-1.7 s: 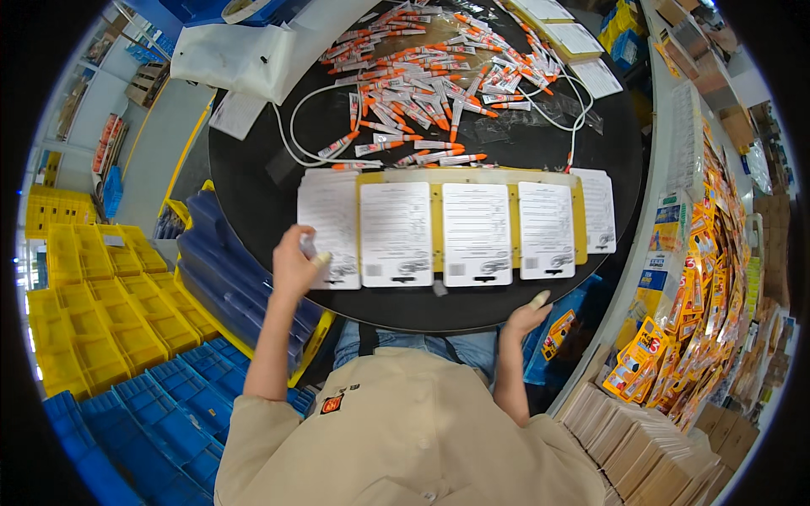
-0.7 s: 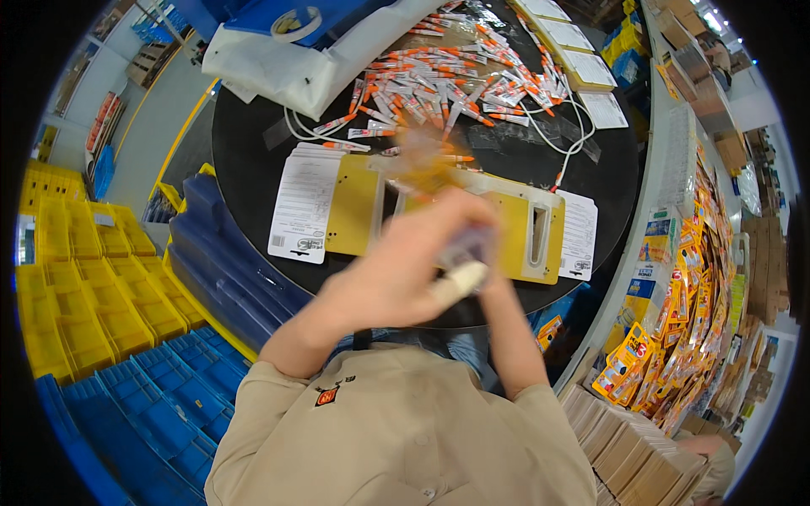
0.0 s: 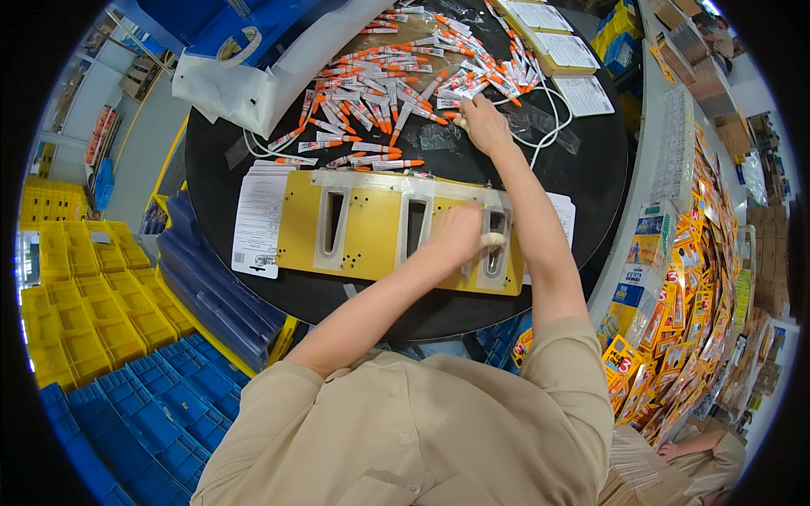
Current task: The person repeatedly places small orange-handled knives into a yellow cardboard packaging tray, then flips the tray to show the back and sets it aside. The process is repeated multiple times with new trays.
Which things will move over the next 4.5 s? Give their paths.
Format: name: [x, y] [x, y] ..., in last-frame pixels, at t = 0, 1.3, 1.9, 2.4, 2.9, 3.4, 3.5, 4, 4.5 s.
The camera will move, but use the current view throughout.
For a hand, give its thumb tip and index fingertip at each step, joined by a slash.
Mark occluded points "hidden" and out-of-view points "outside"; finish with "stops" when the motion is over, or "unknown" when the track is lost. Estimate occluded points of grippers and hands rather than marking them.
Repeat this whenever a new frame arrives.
yellow three-slot jig: [402, 230] [402, 230] [402, 230] [402, 230] [402, 230] [402, 230] [402, 230] [404, 234] [305, 204]
yellow three-slot jig: [542, 23] [542, 23] [542, 23] [542, 23] [542, 23] [542, 23] [542, 23] [548, 30] [569, 93]
orange-capped glue tube: [466, 101] hidden [501, 242] [501, 242] [501, 242] hidden hidden hidden hidden
orange-capped glue tube: hidden [434, 179] [419, 229] [419, 229] hidden hidden hidden hidden hidden
orange-capped glue tube: hidden hidden [351, 122] [339, 221] [340, 219] hidden hidden hidden hidden
printed backing card: hidden [540, 239] [555, 239] [558, 236] [421, 236] [486, 257] [468, 257] [466, 253] [326, 245]
printed backing card: hidden hidden hidden [559, 236] [398, 243] [395, 241] [395, 241] [389, 242] [267, 199]
printed backing card: [259, 223] [259, 223] [259, 223] [259, 223] [260, 220] [311, 229] stops
left hand: [496, 241]/[471, 219] [354, 210]/[324, 196] [350, 139]/[353, 132] [322, 243]/[341, 226] [241, 210]/[229, 206] [321, 245]/[315, 199] [330, 257]/[332, 209] [384, 263]/[400, 216] [306, 262]/[342, 235]
right hand: [463, 119]/[466, 109] [423, 181]/[435, 157] [565, 229]/[580, 232] [577, 233]/[588, 232] [450, 220]/[466, 220] [505, 251]/[518, 227] [485, 252]/[497, 227] [602, 219]/[603, 240] [484, 310]/[470, 312]

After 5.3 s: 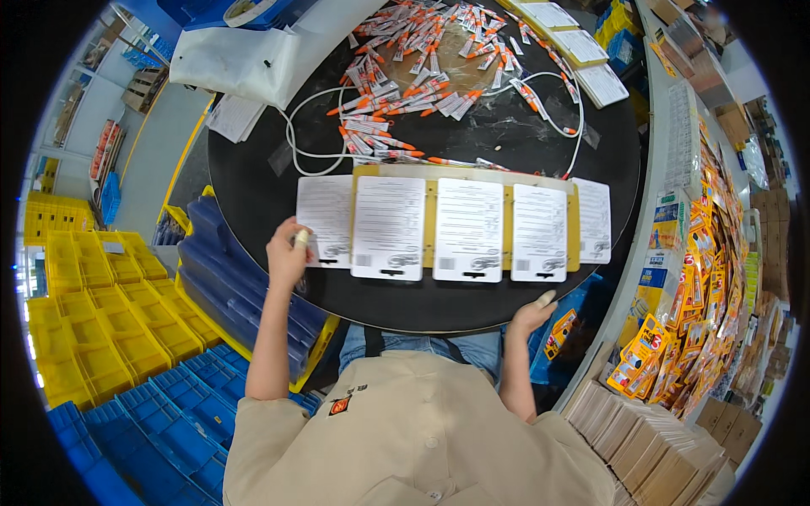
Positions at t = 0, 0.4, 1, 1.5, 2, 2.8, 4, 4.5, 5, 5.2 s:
yellow three-slot jig: [466, 221] [448, 221] stops
carded glue blister pack: [539, 233] [530, 234] [496, 136] hidden hidden hidden hidden hidden hidden hidden
carded glue blister pack: [468, 229] [468, 229] [495, 136] hidden hidden hidden hidden hidden hidden hidden
stack of clear plastic blisters: [301, 253] [267, 241] [534, 285] [535, 235] [482, 229] hidden hidden hidden hidden hidden
orange-capped glue tube: hidden hidden hidden [570, 99] [550, 191] [538, 237] [538, 237] hidden hidden hidden
orange-capped glue tube: hidden hidden hidden hidden hidden [462, 106] [465, 221] hidden hidden hidden
printed backing card: hidden hidden hidden hidden hidden hidden [586, 231] [524, 223] [530, 241] [511, 242]
printed backing card: hidden hidden hidden hidden hidden hidden [586, 230] [491, 239] [442, 233] [442, 233]
printed backing card: [325, 221] [325, 221] [325, 221] [325, 221] [325, 221] [325, 221] [325, 221] [308, 207] [368, 223] [361, 221]
left hand: [305, 235]/[309, 232] [260, 205]/[265, 199] [530, 296]/[542, 274] [549, 238]/[536, 218] [499, 221]/[488, 214] [405, 201]/[396, 181] [389, 221]/[377, 209] [296, 209]/[276, 185] [369, 223]/[367, 188] [382, 223]/[379, 189]
right hand: [551, 291]/[550, 296] [509, 282]/[518, 252] [549, 192]/[554, 176] [594, 111]/[598, 107] [552, 188]/[543, 176] [469, 110]/[463, 98] [594, 225]/[608, 227] [547, 221]/[556, 213] [543, 237]/[553, 215] [524, 234]/[536, 207]

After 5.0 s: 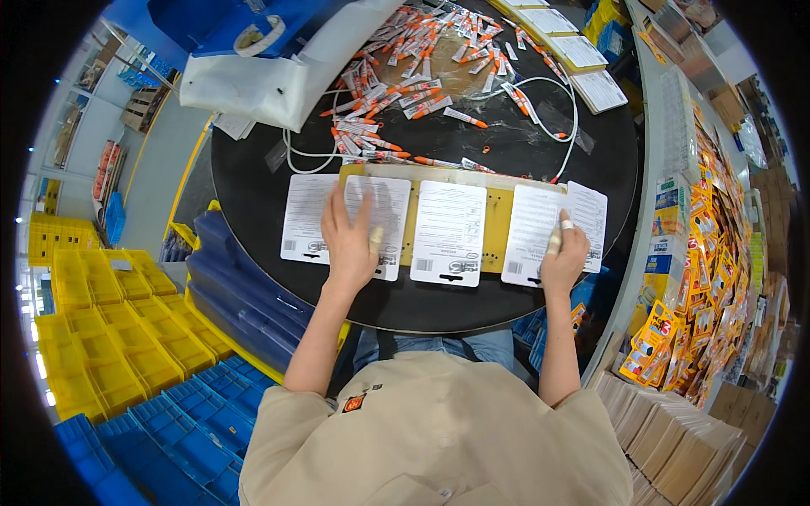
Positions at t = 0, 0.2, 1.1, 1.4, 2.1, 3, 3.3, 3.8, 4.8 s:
round black turntable: [428, 139] [428, 139] [412, 144] [424, 141] stops
yellow three-slot jig: hidden hidden hidden outside [549, 24] stops
yellow three-slot jig: [452, 224] [452, 224] [298, 170] [263, 141] hidden hidden hidden hidden hidden
yellow three-slot jig: [552, 25] [552, 25] [569, 120] [564, 198] [443, 227] stops
carded glue blister pack: hidden hidden hidden hidden [524, 242] [550, 164] [724, 301] hidden hidden
stack of clear plastic blisters: hidden hidden hidden hidden hidden [226, 256] [259, 232] [524, 228] [450, 217]
orange-capped glue tube: hidden hidden hidden hidden hidden hidden hidden [548, 76] [531, 235]
printed backing card: [534, 237] [516, 240] [327, 215] [327, 215] hidden hidden hidden hidden hidden
printed backing card: [373, 228] [366, 227] [262, 127] hidden hidden hidden hidden hidden hidden
left hand: [375, 228]/[370, 193] [387, 227]/[382, 194] [224, 247]/[211, 242] [232, 248]/[221, 250] [228, 250]/[226, 251] [228, 256]/[224, 263] [265, 225]/[245, 207] [538, 236]/[527, 216] [468, 220]/[433, 207]
right hand: [546, 231]/[555, 209] [528, 229]/[537, 202] [529, 311]/[515, 323] [607, 245]/[615, 250] [522, 292]/[545, 271] [563, 214]/[564, 213] [694, 236]/[694, 229] [548, 88]/[550, 86] [470, 140]/[471, 132]

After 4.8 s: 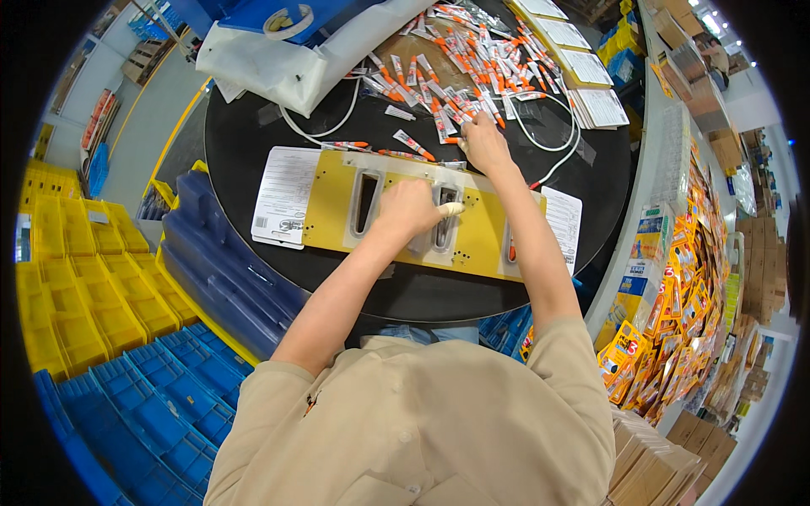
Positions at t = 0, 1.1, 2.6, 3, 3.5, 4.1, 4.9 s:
yellow three-slot jig: [561, 35] [561, 35] [561, 35] [561, 35] [561, 35] [561, 35] [575, 52]
yellow three-slot jig: [424, 213] [424, 213] [424, 213] [424, 213] [424, 213] [424, 213] [403, 224]
orange-capped glue tube: [468, 124] [438, 219] hidden hidden hidden hidden hidden
orange-capped glue tube: [414, 145] [415, 151] [373, 208] [359, 207] [359, 207] hidden hidden
printed backing card: [561, 230] [558, 230] [423, 227] [423, 227] [423, 227] [419, 225] [403, 218]
printed backing card: hidden hidden [556, 228] [559, 228] [492, 241] [482, 235] [482, 235]
printed backing card: [286, 196] [286, 196] [286, 196] [288, 193] [281, 172] [325, 209] [325, 197]
left hand: [452, 214]/[419, 196] [409, 149]/[407, 141] [364, 207]/[380, 199] [293, 178]/[283, 154] [251, 172]/[244, 170] [300, 207]/[290, 201] [395, 228]/[400, 184]
right hand: [466, 137]/[468, 129] [562, 228]/[588, 228] [553, 228]/[577, 223] [555, 231]/[577, 231] [508, 254]/[512, 224] [404, 241]/[413, 206] [601, 246]/[592, 255]

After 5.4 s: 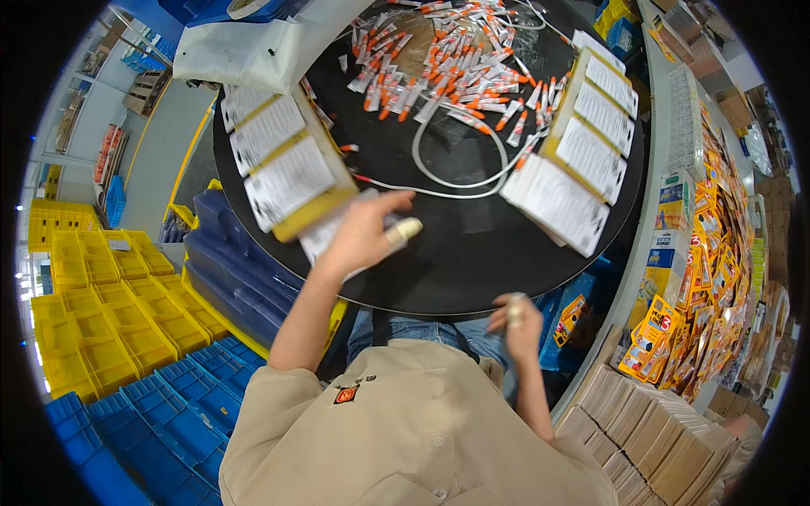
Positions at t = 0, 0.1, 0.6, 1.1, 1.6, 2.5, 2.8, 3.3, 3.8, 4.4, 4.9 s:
yellow three-slot jig: [595, 120] [585, 144] [472, 209] [456, 207] stops
yellow three-slot jig: [605, 3] [593, 3] [543, 7] [554, 15] stops
yellow three-slot jig: [285, 142] [269, 126] hidden hidden hidden hidden hidden hidden hidden hidden hidden
stack of clear plastic blisters: hidden [420, 257] [384, 232] [338, 199] [283, 161] [521, 209] [479, 199] [422, 209] hidden hidden hidden
orange-capped glue tube: hidden hidden hidden hidden hidden [539, 66] [557, 175] [545, 207] [545, 214] stops
orange-capped glue tube: hidden hidden hidden hidden hidden [451, 110] [451, 110] [451, 110] [464, 106] [473, 204] [473, 204]
orange-capped glue tube: hidden hidden hidden hidden hidden hidden hidden hidden [427, 129] [432, 124] [394, 202]
printed backing card: hidden hidden [547, 217] [539, 209] [365, 210] hidden hidden hidden hidden hidden hidden
printed backing card: hidden hidden [475, 217] [475, 217] [378, 214] hidden hidden hidden hidden hidden hidden
left hand: [415, 228]/[409, 198] [436, 259]/[432, 241] [315, 207]/[309, 162] [315, 176]/[312, 140] [297, 154]/[284, 137] [541, 211]/[511, 191] [491, 199]/[471, 185] [434, 202]/[425, 191] [393, 193]/[366, 181] [422, 127]/[429, 121] [364, 216]/[380, 203]
right hand: [519, 298]/[507, 301] [566, 265]/[564, 261] [554, 275]/[553, 280] [517, 254]/[514, 226] [407, 238]/[392, 227] [527, 82]/[535, 69] [540, 181]/[552, 151] [543, 198]/[552, 191] [464, 119]/[459, 108] [553, 198]/[559, 179] [597, 204]/[616, 200]

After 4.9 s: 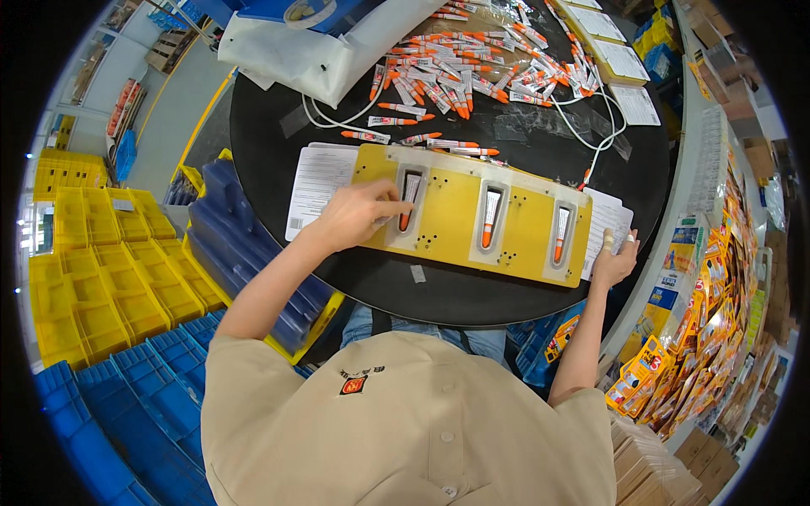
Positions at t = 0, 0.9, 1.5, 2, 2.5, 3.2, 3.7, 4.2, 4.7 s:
yellow three-slot jig: [471, 214] [471, 214] [452, 217] [310, 146] [266, 69] hidden hidden hidden hidden
yellow three-slot jig: [600, 32] [600, 32] [608, 41] [626, 143] [508, 211] [473, 210] stops
yellow three-slot jig: hidden hidden hidden hidden [591, 18] [604, 32] stops
carded glue blister pack: hidden hidden hidden hidden [581, 225] [462, 210] [511, 102] hidden hidden
stack of clear plastic blisters: hidden hidden hidden [421, 220] [343, 225] [301, 190] [560, 316] [550, 236] [517, 224]
printed backing card: [606, 235] [553, 246] [527, 245] [527, 245] hidden hidden hidden hidden hidden
printed backing card: [606, 235] [465, 228] [453, 224] [291, 127] hidden hidden hidden hidden hidden
printed backing card: [319, 190] [382, 211] [372, 203] [372, 203] hidden hidden hidden hidden hidden
left hand: [376, 212]/[395, 201] [382, 213]/[373, 171] [448, 262]/[468, 214] [442, 234]/[445, 210] [359, 223]/[351, 216] [311, 169]/[308, 167] [558, 320]/[584, 299] [567, 241]/[554, 219] [536, 225]/[521, 208]
right hand: [611, 232]/[630, 231] [557, 239]/[572, 217] [636, 247]/[626, 257] [525, 315]/[508, 321] [576, 285]/[574, 290] [468, 265]/[460, 243] [560, 167]/[562, 157] [673, 154]/[671, 145] [577, 138]/[581, 114]

